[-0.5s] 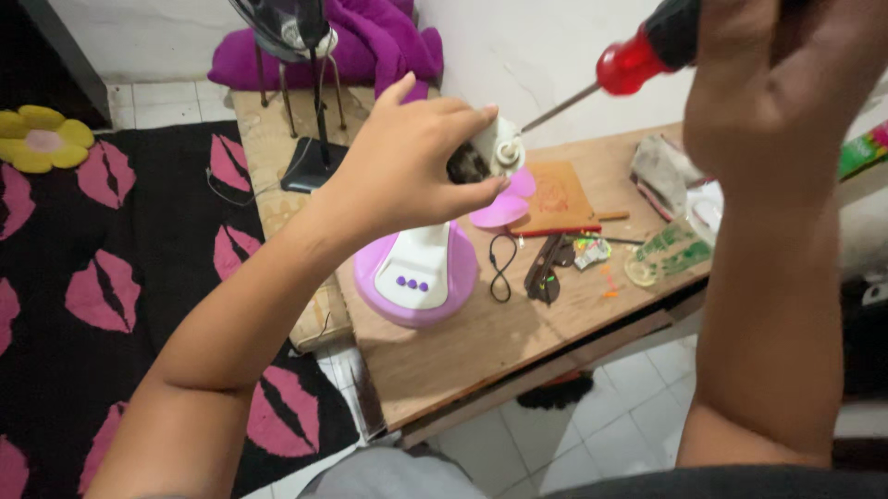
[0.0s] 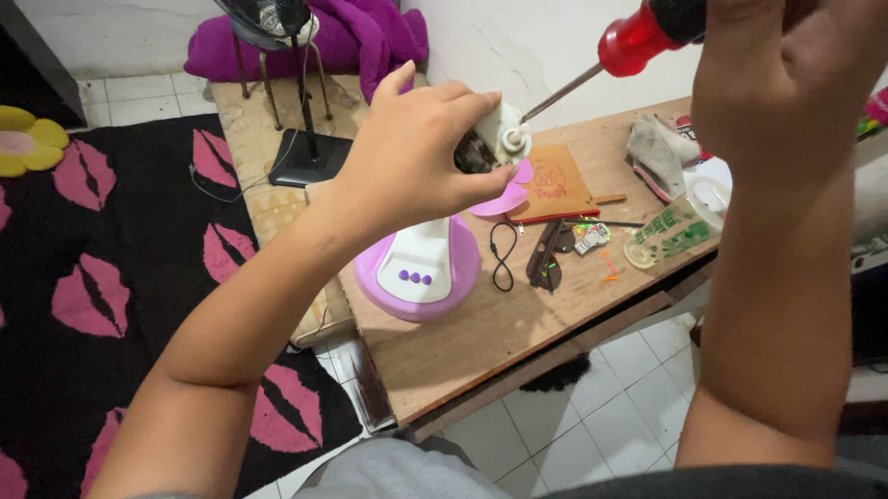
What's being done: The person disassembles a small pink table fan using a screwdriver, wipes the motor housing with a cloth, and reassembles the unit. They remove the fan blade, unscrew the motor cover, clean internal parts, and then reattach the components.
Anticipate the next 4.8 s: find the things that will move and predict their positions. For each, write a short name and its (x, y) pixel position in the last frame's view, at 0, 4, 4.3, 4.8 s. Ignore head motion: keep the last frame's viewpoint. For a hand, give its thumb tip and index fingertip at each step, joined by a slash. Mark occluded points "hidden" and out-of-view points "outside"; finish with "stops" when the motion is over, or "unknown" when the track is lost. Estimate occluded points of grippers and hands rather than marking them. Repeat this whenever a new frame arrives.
red and black screwdriver: (629, 46) outside (608, 6) (627, 26)
left hand: (506, 179)/(495, 101) (639, 15)/outside (576, 29)/(578, 18) (477, 92)/(500, 104)
right hand: outside/(719, 34) outside outside outside

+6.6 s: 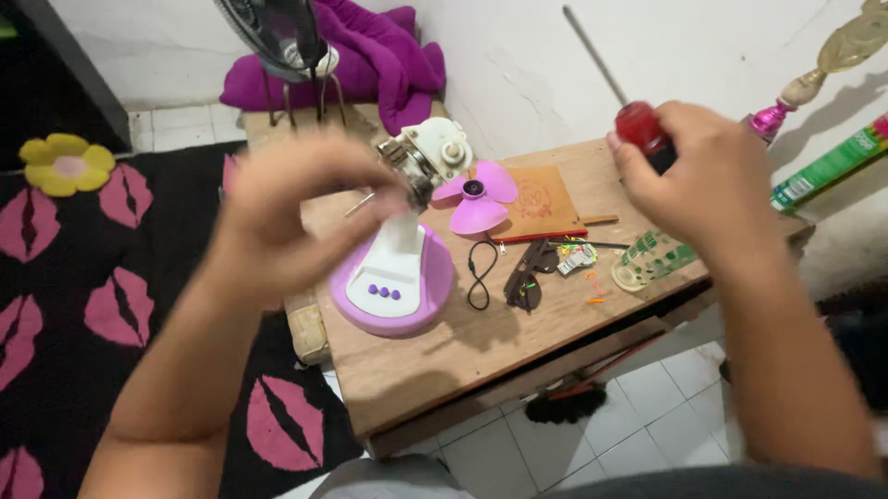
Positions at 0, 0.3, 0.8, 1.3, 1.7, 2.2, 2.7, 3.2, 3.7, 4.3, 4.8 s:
red and black screwdriver: (638, 125) (564, 177) (540, 165) (605, 97) (574, 82) (527, 87) (531, 92) (531, 90) (527, 92) (516, 69) (516, 72)
left hand: (395, 205)/(391, 186) (485, 324)/(484, 317) (463, 302)/(464, 291) (361, 175)/(344, 201) (391, 131)/(392, 76) (404, 180)/(403, 126) (404, 179)/(410, 137) stops
right hand: (613, 142)/(646, 149) (552, 191)/(562, 184) (536, 180)/(543, 176) (617, 123)/(627, 78) (591, 115)/(602, 70) (551, 107)/(559, 66) (544, 125)/(559, 70) (544, 119)/(565, 71) (544, 108)/(567, 68) (528, 87)/(555, 46) (529, 88)/(551, 52)

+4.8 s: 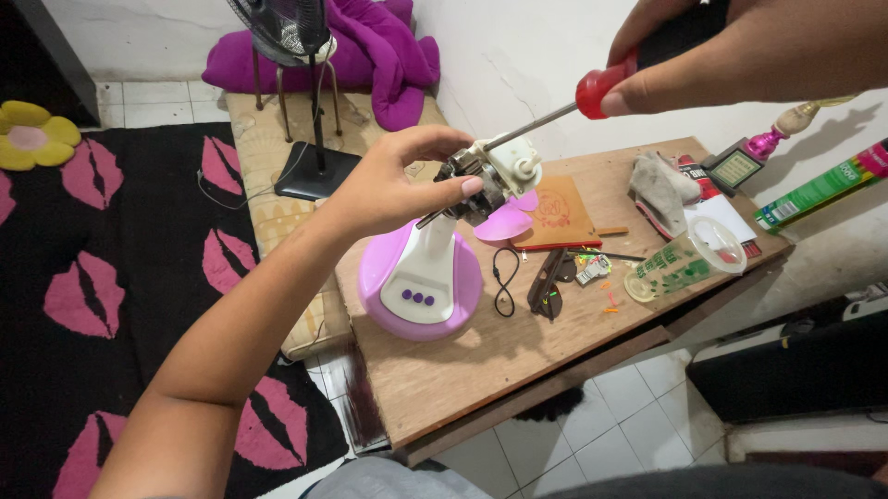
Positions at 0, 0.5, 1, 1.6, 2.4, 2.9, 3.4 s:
red and black screwdriver: (599, 91) (600, 91) (602, 84) (596, 95) (563, 58) (543, 45) (545, 42)
left hand: (473, 190)/(471, 148) (472, 189)/(472, 148) (473, 188)/(470, 147) (473, 189)/(471, 149) (475, 182)/(472, 143) (472, 185)/(475, 147) (478, 150)/(481, 104)
right hand: (616, 109)/(634, 74) (617, 112)/(632, 75) (614, 103)/(630, 69) (601, 85)/(643, 72) (543, 72)/(578, 44) (541, 50)/(574, 37) outside

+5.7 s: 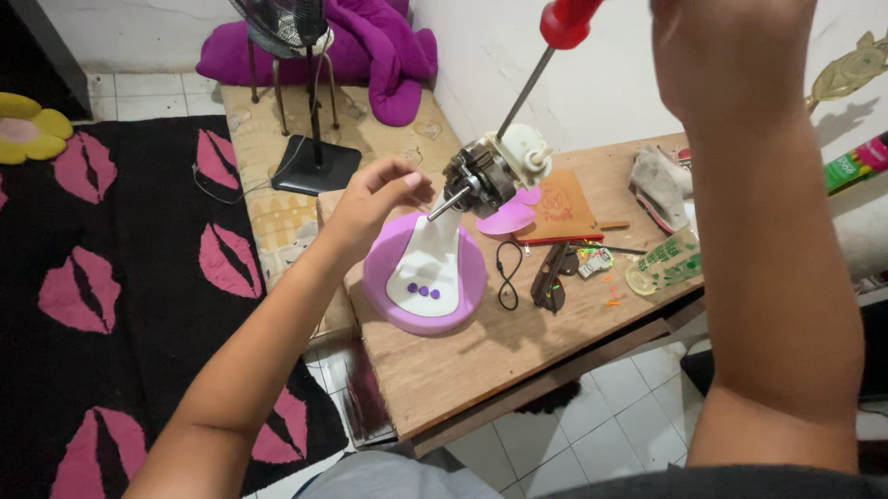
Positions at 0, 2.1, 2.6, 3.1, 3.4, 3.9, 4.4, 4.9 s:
red and black screwdriver: (568, 21) (585, 4) (604, 52) (624, 98) (635, 125) (593, 152) (633, 109) (744, 39)
small metal screw: hidden (508, 135) (513, 125) (518, 97) hidden hidden hidden hidden
left hand: (413, 178)/(423, 181) (499, 135)/(502, 128) (506, 134)/(502, 118) (524, 113)/(505, 102) (531, 292)/(534, 277) (506, 304)/(510, 296) (534, 296)/(525, 291) (511, 257)/(521, 233)
right hand: outside/(632, 19) outside unknown

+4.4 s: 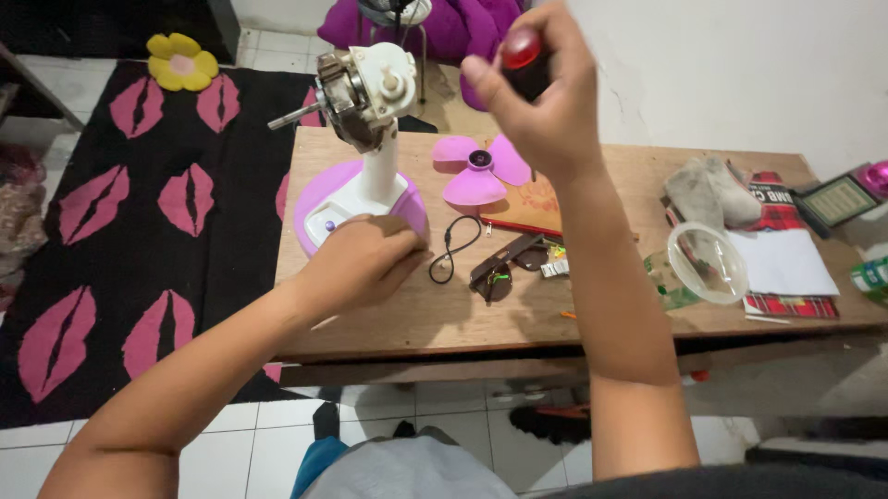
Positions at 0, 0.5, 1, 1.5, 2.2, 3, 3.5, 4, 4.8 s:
red and black screwdriver: (524, 62) outside outside (401, 13) (398, 16) (426, 2) (416, 4) outside outside
left hand: (423, 262)/(416, 254) (313, 176)/(312, 148) (366, 139)/(350, 39) (372, 142)/(359, 49) (371, 140)/(359, 53) (370, 140)/(358, 52) outside outside outside
right hand: (476, 65)/(513, 57) outside outside outside outside outside outside outside outside

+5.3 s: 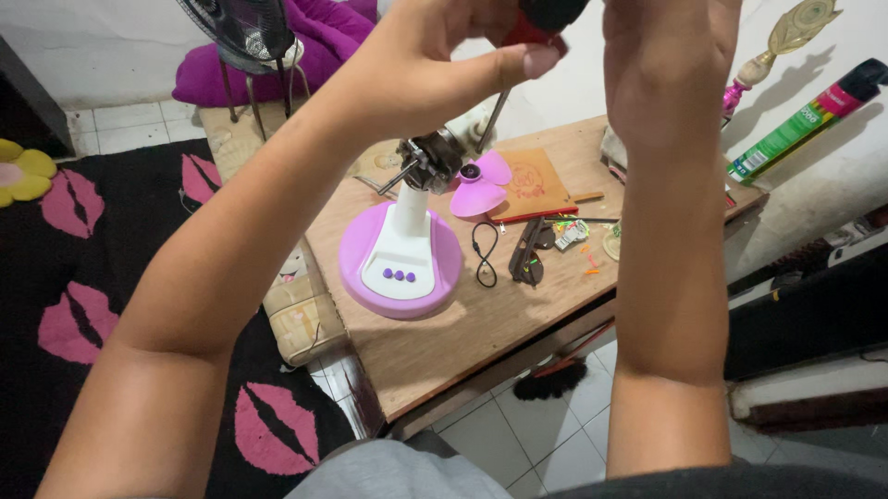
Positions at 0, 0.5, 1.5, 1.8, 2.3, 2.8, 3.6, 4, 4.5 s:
red and black screwdriver: (533, 37) (548, 31) (552, 62) (601, 60) (662, 77) (609, 99) (572, 71) (498, 117) (500, 128)
small metal screw: hidden hidden (479, 150) (475, 148) (508, 213) hidden hidden hidden hidden
left hand: (542, 68)/(552, 19) (534, 56)/(543, 20) (471, 161)/(466, 147) (471, 158)/(463, 146) (503, 222)/(498, 205) (472, 280)/(470, 274) (481, 264)/(472, 267) (460, 190)/(436, 148) (456, 179)/(409, 92)
right hand: outside outside outside outside (835, 16)/(700, 25) (669, 34)/(621, 40) (544, 57)/(549, 53) (469, 163)/(452, 90) (469, 165)/(454, 105)

